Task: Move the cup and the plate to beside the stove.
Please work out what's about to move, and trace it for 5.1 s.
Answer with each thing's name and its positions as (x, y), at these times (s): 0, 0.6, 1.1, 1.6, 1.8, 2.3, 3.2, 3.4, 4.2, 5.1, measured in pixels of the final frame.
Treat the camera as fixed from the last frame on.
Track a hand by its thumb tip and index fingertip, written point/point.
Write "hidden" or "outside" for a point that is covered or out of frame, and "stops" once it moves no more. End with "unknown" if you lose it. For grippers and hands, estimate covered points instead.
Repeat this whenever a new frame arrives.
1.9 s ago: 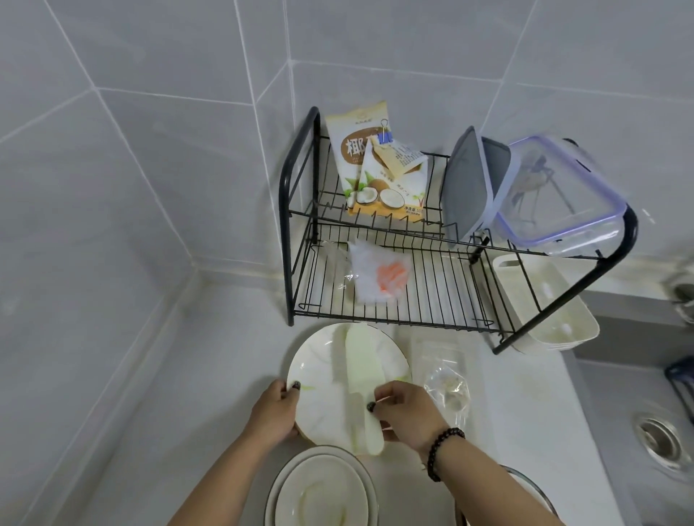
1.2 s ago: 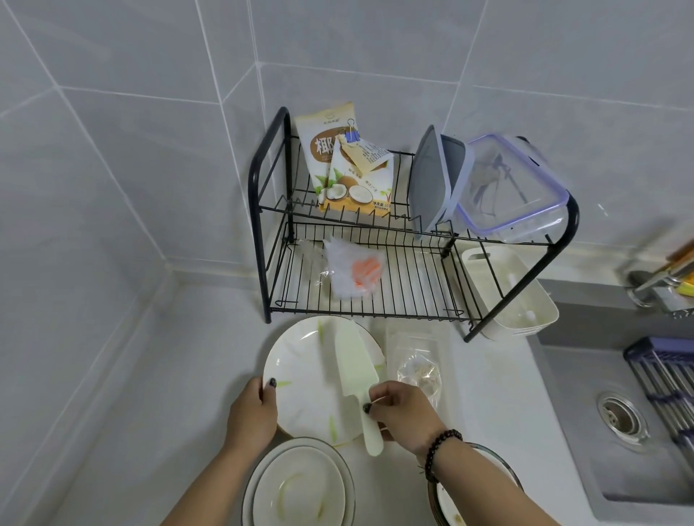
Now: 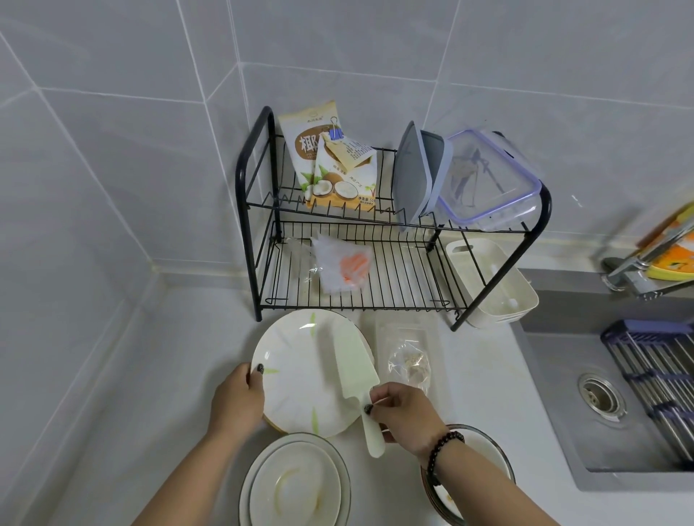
white plate with green streaks: (312, 372) (302, 372) (275, 374) (246, 367) (264, 369) (406, 381) outside outside hidden hidden
pale green plastic cake server: (357, 379) (354, 384) (344, 384) (318, 353) (342, 341) (532, 355) hidden hidden hidden hidden
left hand: (255, 367)/(257, 389) (244, 368)/(247, 386) (213, 375)/(218, 394) (174, 379)/(185, 397) (189, 381)/(204, 396) (326, 361)/(335, 382) outside outside unknown
right hand: (372, 412)/(366, 407) (370, 421)/(362, 416) (356, 419)/(353, 415) (337, 384)/(329, 381) (358, 370)/(350, 361) (487, 379)/(497, 404) outside unknown

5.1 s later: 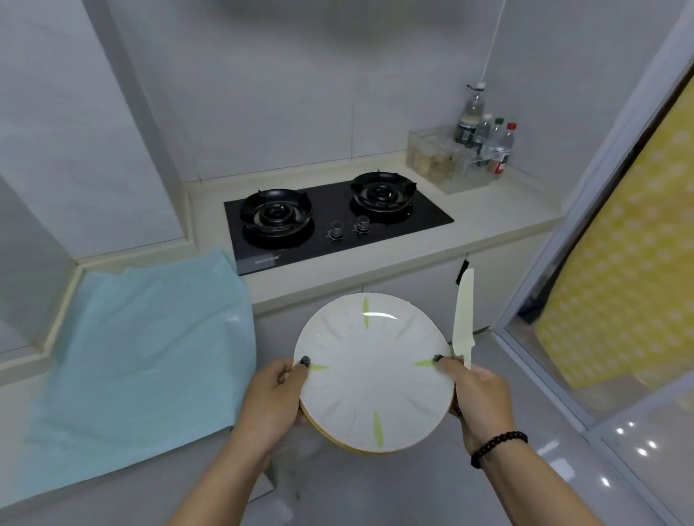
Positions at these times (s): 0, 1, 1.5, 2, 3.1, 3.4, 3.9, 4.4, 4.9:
white plate with green streaks: (373, 372) (486, 223) (512, 201) (538, 183) (511, 187) stops
pale green plastic cake server: (463, 331) (531, 260) (546, 244) (540, 229) (518, 242) (518, 244) (520, 245) (514, 243) (501, 237)
left hand: (305, 361)/(313, 384) (446, 215)/(443, 231) (476, 195)/(473, 209) (502, 187)/(504, 196) (484, 189)/(489, 194) (484, 190)/(489, 195) (486, 189)/(494, 189) (485, 190)/(488, 196) (484, 191)/(487, 198)
right hand: (437, 362)/(453, 377) (526, 225)/(538, 231) (546, 205)/(553, 207) (563, 186)/(577, 189) (537, 189)/(537, 192) (536, 193)/(539, 199) (535, 195)/(539, 193) (536, 191)/(538, 193) (529, 184)/(534, 181)

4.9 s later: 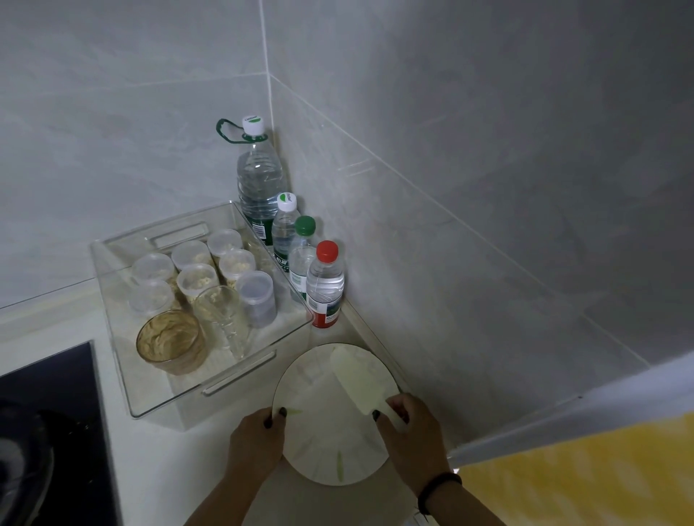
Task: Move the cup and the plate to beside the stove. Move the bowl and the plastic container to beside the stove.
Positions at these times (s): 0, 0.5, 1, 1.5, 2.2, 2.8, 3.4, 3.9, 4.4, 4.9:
pale green plastic cake server: (368, 389) (366, 394) (363, 402) (361, 399) (344, 352) (344, 352) hidden hidden hidden hidden
left hand: (279, 408)/(285, 433) (280, 409)/(284, 430) (282, 412)/(281, 416) (272, 419)/(275, 418) (218, 483)/(230, 472) outside unknown
right hand: (374, 414)/(382, 412) (368, 408)/(378, 407) (364, 413)/(374, 403) (368, 418)/(376, 408) (344, 413)/(335, 410) outside unknown

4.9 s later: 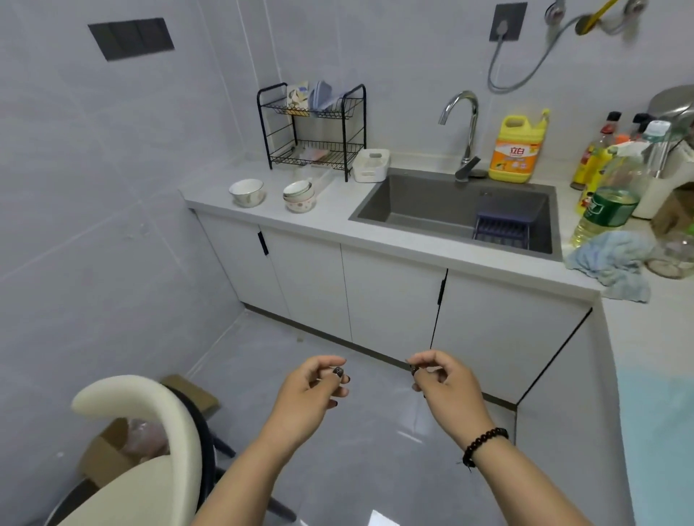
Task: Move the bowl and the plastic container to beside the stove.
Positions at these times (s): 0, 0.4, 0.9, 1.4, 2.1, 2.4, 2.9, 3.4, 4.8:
stack of small white, green and pink bowls: (298, 195) (298, 195) (298, 195) (298, 195) (298, 195) (299, 195) (299, 197) (293, 192) (244, 182)
left hand: (331, 373)/(345, 363) (287, 283)/(295, 276) (269, 221)/(276, 215) (279, 185)/(284, 180) (283, 183)/(284, 185) (286, 185)/(289, 188) (286, 188)/(292, 192) (279, 181)/(285, 189) (231, 174)/(237, 177)
right hand: (417, 372)/(406, 365) (357, 274)/(347, 268) (313, 211)/(307, 206) (314, 173)/(309, 170) (308, 173)/(310, 177) (307, 183)/(305, 184) (308, 186)/(306, 185) (300, 181)/(297, 185) (247, 173)/(247, 173)

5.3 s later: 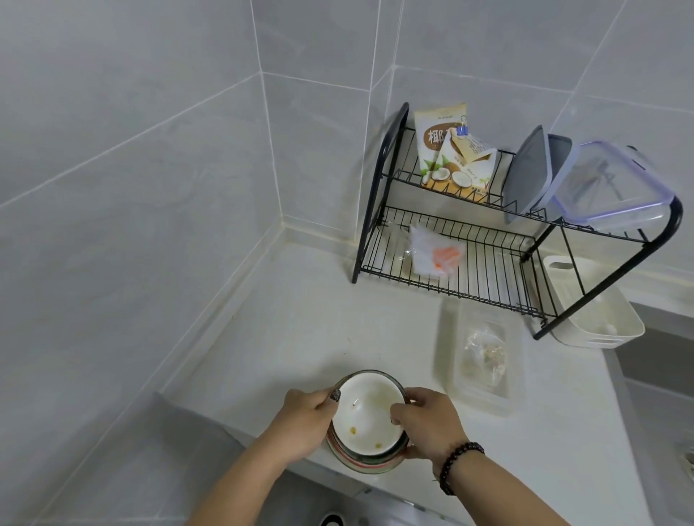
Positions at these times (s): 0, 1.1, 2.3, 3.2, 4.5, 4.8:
stack of small white, green and pink bowls: (369, 418) (368, 416) (444, 410) outside hidden hidden
nested white bowls with a dark rim: (368, 469) (375, 467) (433, 465) outside hidden hidden
left hand: (335, 397)/(341, 417) (330, 403)/(350, 417) (416, 376)/(426, 402) outside unknown
right hand: (396, 420)/(385, 415) (395, 395)/(391, 389) (482, 401)/(470, 399) outside unknown

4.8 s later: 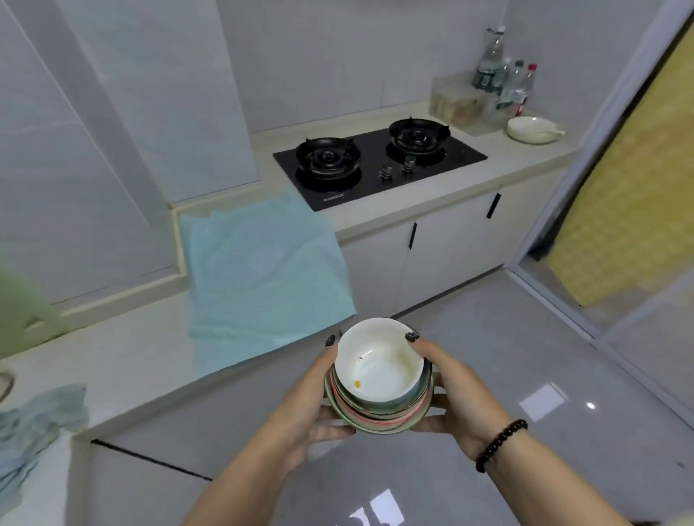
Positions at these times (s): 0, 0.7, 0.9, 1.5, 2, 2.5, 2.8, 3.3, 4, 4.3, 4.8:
stack of small white, green and pink bowls: (378, 367) (547, 239) (565, 222) (532, 146) (525, 119) (523, 107) (517, 111) (499, 117) (488, 121) stops
nested white bowls with a dark rim: (380, 429) (552, 272) (569, 251) (531, 164) (525, 135) (530, 119) (525, 122) (509, 126) (498, 130) stops
left hand: (340, 339)/(361, 361) (527, 218)/(533, 241) (541, 204)/(552, 224) (514, 129)/(520, 152) (509, 107)/(513, 123) (507, 101)/(516, 112) (502, 105)/(507, 118) (483, 113)/(488, 124) (473, 119)/(478, 126) stops
right hand: (407, 345)/(397, 352) (569, 223)/(557, 235) (587, 208)/(577, 217) (551, 134)/(545, 146) (539, 108)/(536, 120) (533, 96)/(528, 106) (525, 99)/(520, 109) (507, 105)/(504, 111) (494, 110)/(491, 115) stops

